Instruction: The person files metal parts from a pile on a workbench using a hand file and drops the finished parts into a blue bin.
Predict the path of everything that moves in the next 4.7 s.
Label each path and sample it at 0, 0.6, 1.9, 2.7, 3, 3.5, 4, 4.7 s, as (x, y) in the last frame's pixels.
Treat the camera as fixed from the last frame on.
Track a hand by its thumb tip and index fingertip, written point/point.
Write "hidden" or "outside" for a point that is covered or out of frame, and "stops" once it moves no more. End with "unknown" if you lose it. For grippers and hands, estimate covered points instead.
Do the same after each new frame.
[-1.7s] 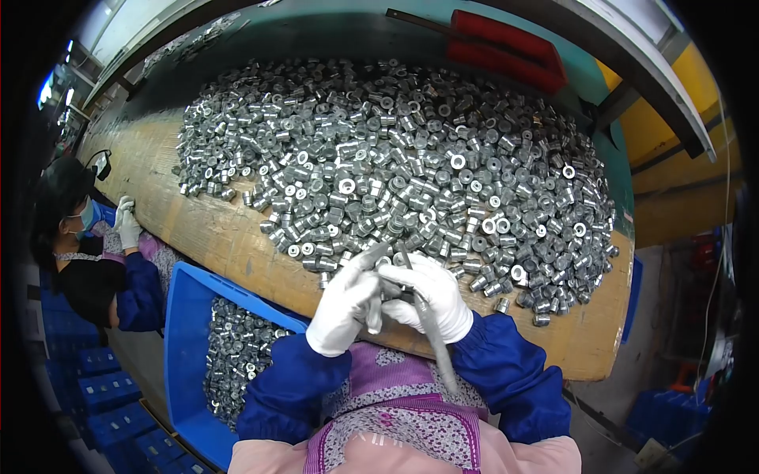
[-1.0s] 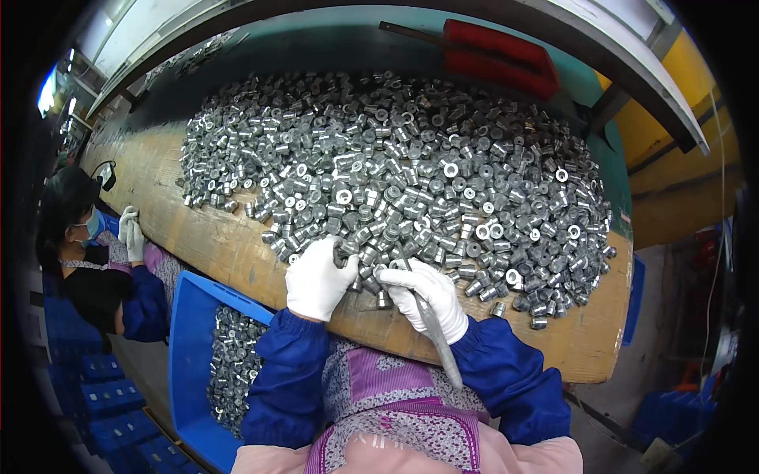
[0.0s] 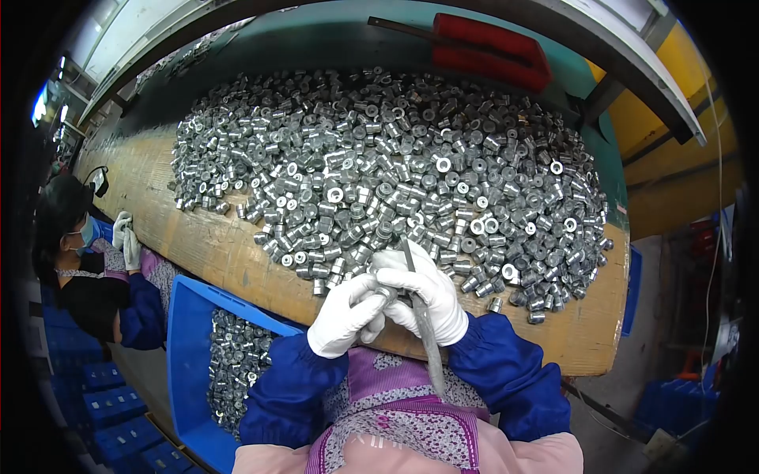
metal hand file: (425, 322) (444, 321) (444, 307) (442, 326) (441, 325) (448, 305) (449, 309) (440, 307)
small silver metal fitting: (383, 293) (366, 282) (367, 279) (367, 278) (366, 281) (365, 282) (367, 282) (253, 324)
left hand: (383, 294)/(393, 293) (363, 287)/(377, 268) (377, 291)/(375, 269) (365, 284)/(379, 272) (371, 290)/(374, 270) (362, 283)/(378, 281) (373, 292)/(373, 273) (244, 293)/(252, 298)
right hand: (381, 304)/(385, 272) (405, 297)/(398, 284) (401, 289)/(389, 277) (399, 295)/(393, 286) (395, 301)/(389, 289) (413, 290)/(398, 277) (403, 292)/(391, 279) (393, 283)/(402, 237)

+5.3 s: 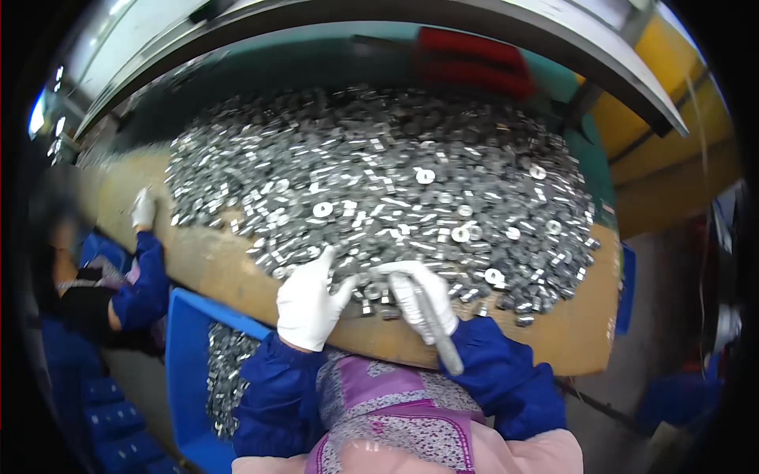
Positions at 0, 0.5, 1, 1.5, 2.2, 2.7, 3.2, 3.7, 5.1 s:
metal hand file: (432, 320) (418, 325) (401, 343) (404, 319) (403, 327) (402, 323) (434, 305) (427, 311) (402, 318)
small silver metal fitting: hidden hidden hidden (375, 310) (381, 299) (370, 295) (355, 289) (360, 292) (366, 297)
left hand: (350, 280)/(329, 252) (337, 257)/(340, 244) (342, 280)/(371, 276) (385, 320)/(382, 297) (376, 305)/(380, 294) (374, 305)/(371, 279) (364, 297)/(357, 270) (369, 299)/(367, 277) (351, 284)/(363, 294)
right hand: (392, 277)/(381, 270) (388, 287)/(387, 271) (375, 315)/(365, 287) (373, 316)/(372, 281) (369, 309)/(371, 277) (373, 306)/(373, 273) (394, 292)/(381, 285) (384, 296)/(376, 284) (367, 309)/(366, 275)

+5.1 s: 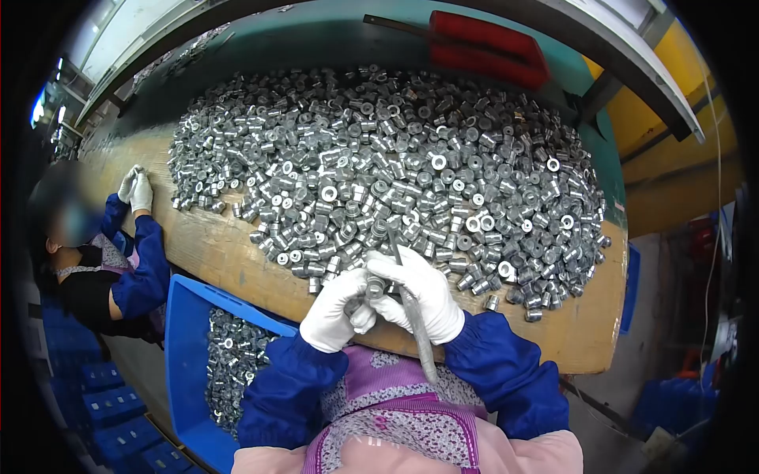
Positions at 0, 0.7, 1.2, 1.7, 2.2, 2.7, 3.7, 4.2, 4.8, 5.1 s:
metal hand file: (413, 312) (407, 314) (412, 314) (416, 314) (418, 315) (417, 318) (411, 313) (416, 312) (443, 320) (432, 326)
small silver metal fitting: (375, 288) (374, 297) (378, 297) (358, 304) hidden hidden hidden hidden hidden hidden
small silver metal fitting: hidden hidden hidden hidden (295, 242) (296, 245) (378, 295) (387, 289) (359, 284) (355, 280)
left hand: (359, 274)/(372, 284) (383, 307)/(375, 287) (337, 273)/(374, 293) (355, 270)/(374, 283) (315, 243)/(292, 237) (316, 243)/(297, 241) (386, 302)/(387, 292) (385, 308)/(385, 291) (355, 281)/(373, 274) (347, 279)/(367, 266)
right hand: (375, 300)/(376, 264) (371, 312)/(367, 276) (373, 317)/(369, 280) (373, 311)/(374, 275) (375, 307)/(374, 278) (376, 303)/(370, 279) (376, 311)/(375, 274) (374, 305)/(374, 269) (400, 307)/(384, 280) (398, 297)/(387, 275)

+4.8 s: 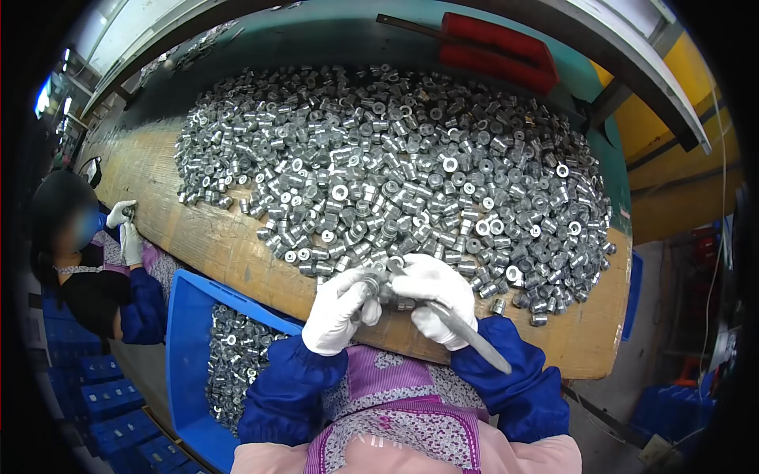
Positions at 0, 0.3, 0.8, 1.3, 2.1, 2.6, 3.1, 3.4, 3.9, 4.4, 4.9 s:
metal hand file: (453, 322) (442, 328) (440, 329) (438, 329) (450, 320) (446, 324) (456, 306) (454, 306) (447, 309) (446, 313) (438, 315)
small silver metal fitting: (370, 284) (365, 281) (363, 279) (366, 280) (368, 284) (367, 286) (370, 278) (350, 297) hidden hidden hidden
left hand: (366, 282)/(384, 275) (358, 279)/(378, 267) (360, 279)/(376, 266) (364, 279)/(377, 266) (364, 285)/(379, 272) (369, 288)/(376, 270) (354, 268)/(378, 265) (346, 272)/(361, 265) (228, 313)/(212, 304) (340, 225)/(328, 199) (343, 243)/(350, 231)
right hand: (411, 309)/(395, 281) (409, 298)/(398, 277) (404, 296)/(395, 289) (405, 299)/(398, 293) (413, 297)/(402, 283) (406, 299)/(399, 298) (416, 283)/(399, 269) (414, 283)/(399, 267) (404, 283)/(390, 267) stops

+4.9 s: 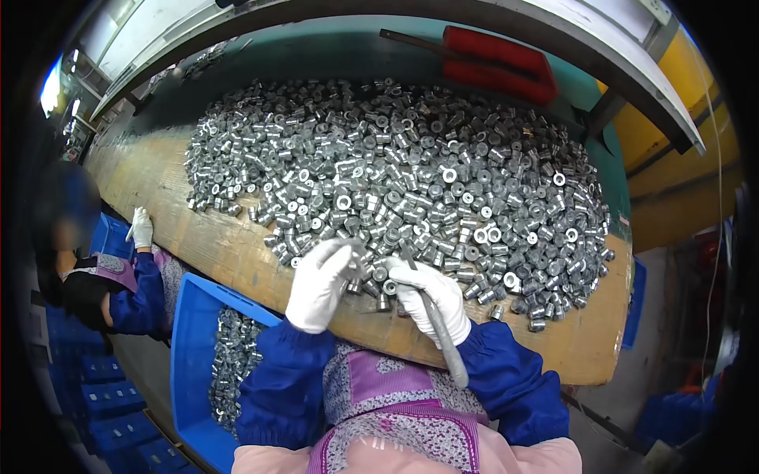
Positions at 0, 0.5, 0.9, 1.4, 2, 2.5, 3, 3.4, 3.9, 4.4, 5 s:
metal hand file: (435, 318) (418, 321) (422, 316) (425, 319) (444, 316) (436, 322) (432, 326) (433, 327) (440, 313) (440, 319) (442, 310)
small silver metal fitting: (355, 251) (378, 302) (387, 298) (392, 296) (367, 276) (367, 276) (368, 278) (368, 281) (370, 281) (370, 280) hidden
left hand: (347, 248)/(353, 238) (369, 278)/(372, 251) (345, 284)/(362, 254) (338, 278)/(362, 255) (360, 276)/(373, 257) (363, 279)/(369, 256) (365, 281)/(370, 258) (369, 285)/(371, 262) (375, 288)/(374, 259) (374, 286)/(374, 260) (314, 266)/(298, 262)
right hand: (399, 290)/(395, 271) (382, 308)/(378, 278) (383, 307)/(385, 277) (381, 316)/(385, 279) (405, 304)/(396, 269) (399, 302)/(395, 285) (398, 298)/(393, 289) (391, 301)/(389, 283) (402, 298)/(394, 283) (401, 297)/(394, 287) (404, 289)/(396, 272)

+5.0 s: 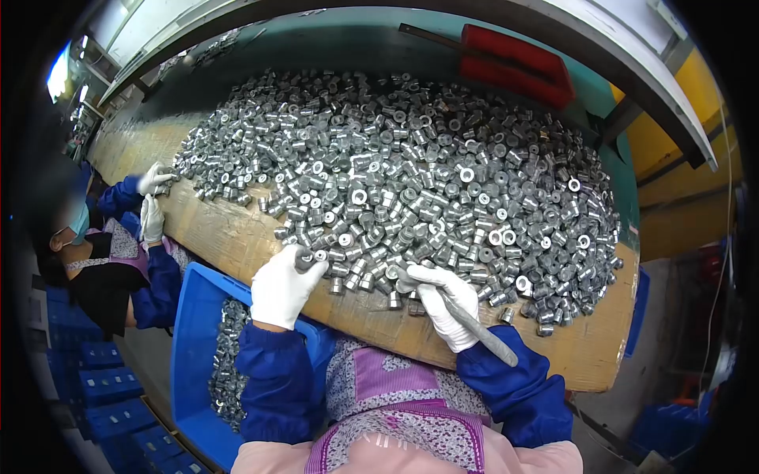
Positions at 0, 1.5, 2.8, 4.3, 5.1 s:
metal hand file: (457, 312) (436, 322) (450, 321) (463, 310) (459, 316)
small silver metal fitting: (305, 260) (400, 282) (388, 278) (355, 294) hidden
left hand: (326, 261)/(310, 256) (405, 295)/(388, 260) (388, 288)/(386, 262) (343, 251)/(364, 267) (314, 261)/(297, 252)
right hand: (419, 289)/(412, 271) (407, 296)/(413, 274) (408, 302)/(411, 271) (424, 288)/(416, 267) (416, 291)/(408, 270)

